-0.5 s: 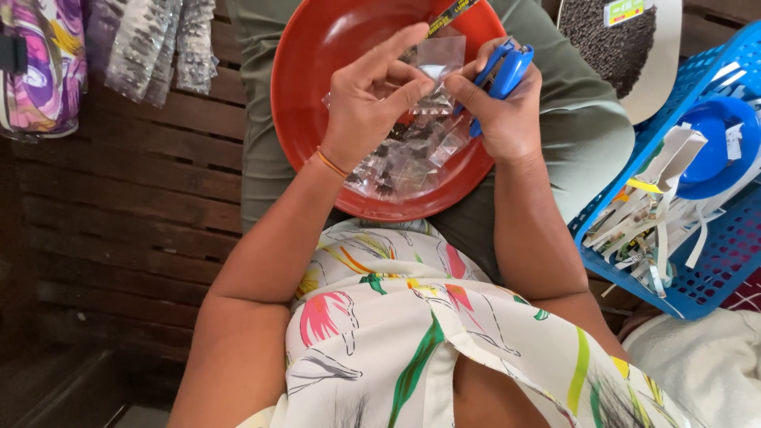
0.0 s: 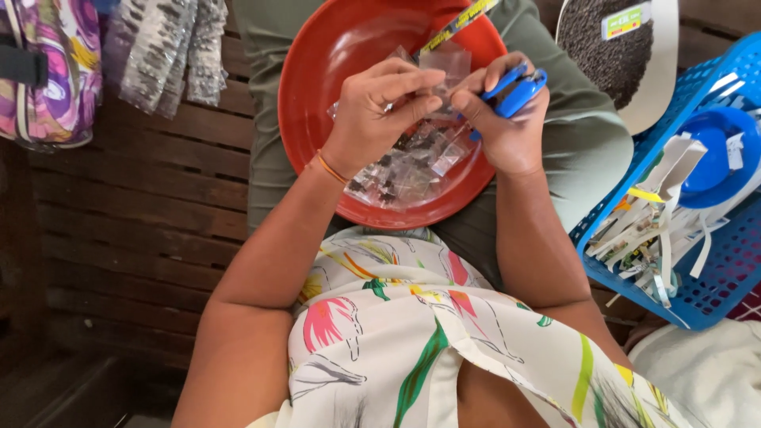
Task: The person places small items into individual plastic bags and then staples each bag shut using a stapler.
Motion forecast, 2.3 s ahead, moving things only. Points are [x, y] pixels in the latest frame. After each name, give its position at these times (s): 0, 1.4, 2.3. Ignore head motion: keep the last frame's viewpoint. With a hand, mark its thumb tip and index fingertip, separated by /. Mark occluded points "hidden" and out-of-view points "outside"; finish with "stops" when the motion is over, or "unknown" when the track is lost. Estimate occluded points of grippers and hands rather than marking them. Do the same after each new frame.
left hand: [438, 102]/[442, 76] [439, 89]/[436, 75] [401, 95]/[412, 95]
right hand: [455, 93]/[487, 89] [446, 86]/[471, 88] [468, 77]/[498, 80]

